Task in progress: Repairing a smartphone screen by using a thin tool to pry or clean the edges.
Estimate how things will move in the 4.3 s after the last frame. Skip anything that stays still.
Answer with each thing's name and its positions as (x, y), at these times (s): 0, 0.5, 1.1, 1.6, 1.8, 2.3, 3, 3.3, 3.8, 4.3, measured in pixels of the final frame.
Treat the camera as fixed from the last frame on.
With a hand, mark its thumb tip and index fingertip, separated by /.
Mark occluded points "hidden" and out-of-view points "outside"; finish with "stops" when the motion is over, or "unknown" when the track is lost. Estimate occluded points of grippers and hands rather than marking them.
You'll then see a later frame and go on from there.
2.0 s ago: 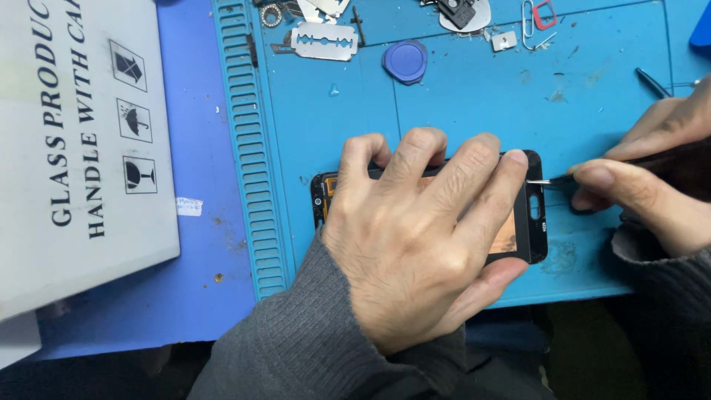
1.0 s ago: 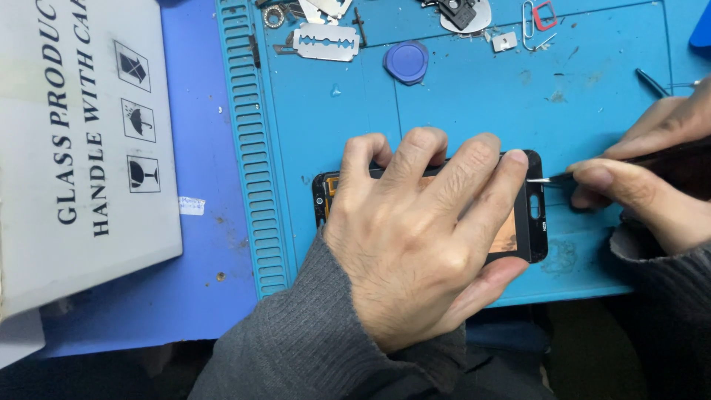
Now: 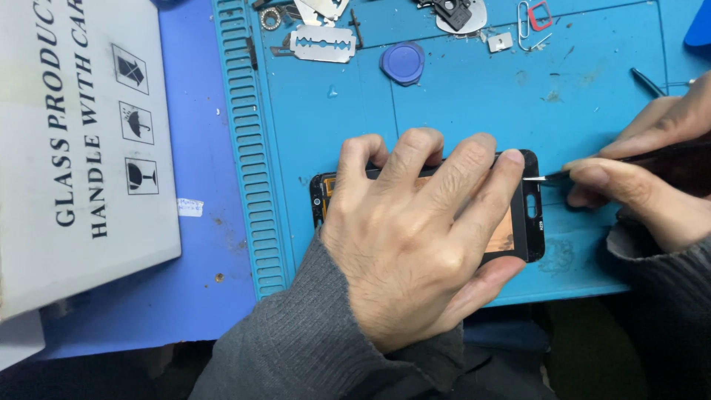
right hand: (567, 152)/(577, 179) (566, 151)/(578, 182) (565, 150)/(591, 185) (567, 151)/(580, 181) (568, 153)/(580, 186) (569, 152)/(584, 182) (569, 150)/(589, 185) (565, 152)/(578, 175) (560, 150)/(594, 181) (567, 147)/(588, 178)

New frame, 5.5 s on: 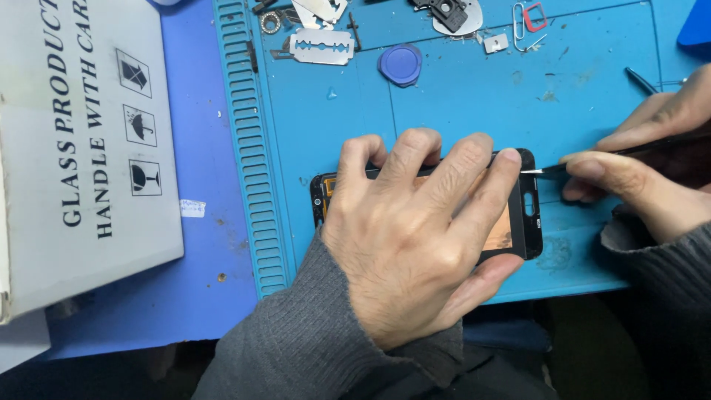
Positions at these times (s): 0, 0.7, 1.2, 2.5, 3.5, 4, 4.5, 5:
thin black metal-tipped tool: (643, 150) (643, 154) (643, 153) (648, 153) (656, 202) (670, 154) (698, 157) (686, 157)
smartphone screen assembly: (501, 226) (502, 226) (502, 226) (502, 228) (510, 301) (542, 279) (527, 258) (517, 238)
left hand: (515, 264)/(507, 154) (518, 264)/(507, 152) (516, 265)/(508, 154) (519, 266)/(507, 154) (570, 365)/(516, 208) (637, 382)/(538, 173) (553, 298)/(553, 174) (532, 274)/(532, 161)
right hand: (569, 149)/(580, 165) (561, 155)/(594, 170) (563, 151)/(570, 172) (578, 150)/(580, 180) (555, 223)/(581, 228) (565, 178)/(595, 181) (586, 174)/(624, 183) (581, 158)/(663, 163)

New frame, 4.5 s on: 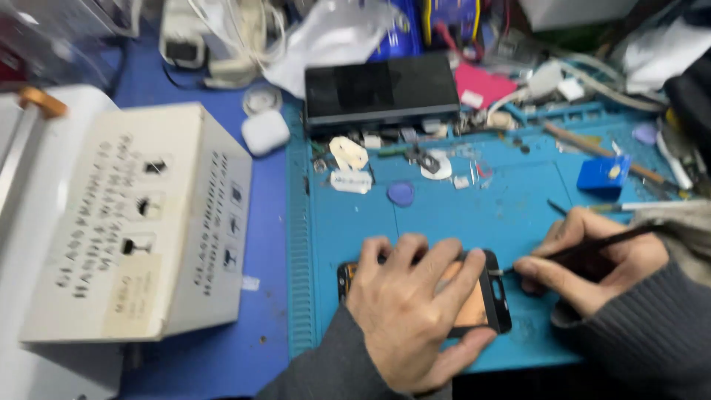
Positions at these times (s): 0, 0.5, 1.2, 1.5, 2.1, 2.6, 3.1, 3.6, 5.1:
thin black metal-tipped tool: (578, 249) (569, 248) (568, 255) (564, 260) stops
left hand: (495, 339)/(477, 253) (490, 332)/(469, 247) (487, 334)/(462, 254) (487, 334)/(462, 254) (488, 335)/(464, 257) stops
right hand: (518, 260)/(541, 266) (513, 250)/(558, 252) (523, 253)/(527, 266) (513, 258)/(532, 275) (511, 263)/(544, 262) (509, 261)/(545, 263) (510, 264)/(551, 262) (507, 262)/(544, 273) (506, 266)/(546, 264)

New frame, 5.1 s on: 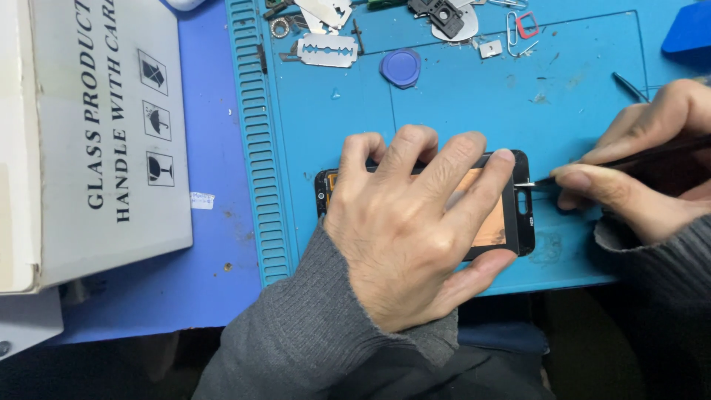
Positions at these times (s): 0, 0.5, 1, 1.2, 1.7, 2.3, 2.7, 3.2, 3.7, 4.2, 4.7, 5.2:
thin black metal-tipped tool: (635, 161) (636, 163) (635, 169) (642, 165) (634, 170) (634, 176) (635, 165) (633, 169) (633, 165) (632, 164) (638, 152) (636, 157)
right hand: (547, 166)/(611, 162) (554, 167)/(610, 171) (552, 177)/(604, 173) (566, 162)/(582, 191) (551, 176)/(608, 171) (555, 188)/(604, 180) (555, 163)/(589, 189) (550, 172)/(603, 174) (551, 165)/(603, 172) (552, 164)/(625, 140) (567, 150)/(580, 175) (563, 154)/(570, 181)

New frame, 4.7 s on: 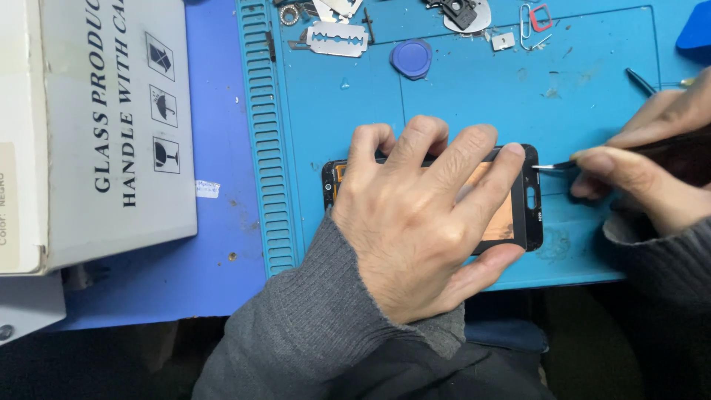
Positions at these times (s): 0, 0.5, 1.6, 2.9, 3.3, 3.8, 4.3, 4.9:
right hand: (578, 145)/(591, 170) (575, 149)/(581, 176) (569, 150)/(591, 180) (567, 154)/(568, 175) (581, 152)/(576, 170) (569, 148)/(582, 180) (565, 155)/(572, 179) (569, 148)/(576, 177)

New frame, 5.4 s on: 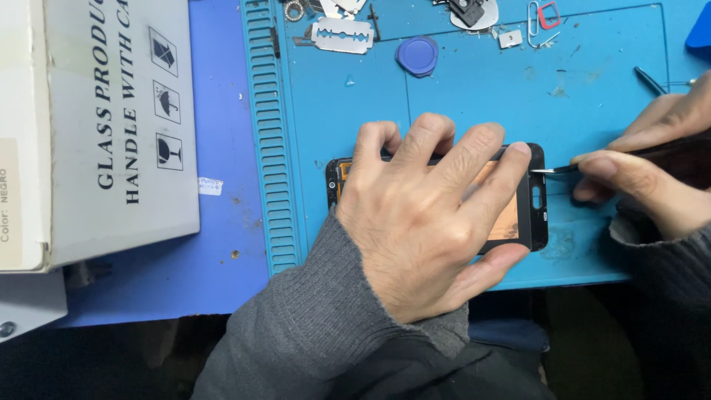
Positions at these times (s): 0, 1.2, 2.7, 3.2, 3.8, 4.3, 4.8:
right hand: (584, 146)/(584, 163) (578, 152)/(574, 167) (569, 151)/(585, 173) (577, 145)/(586, 168) (583, 145)/(583, 160) (577, 138)/(575, 151) (596, 161)/(584, 172)

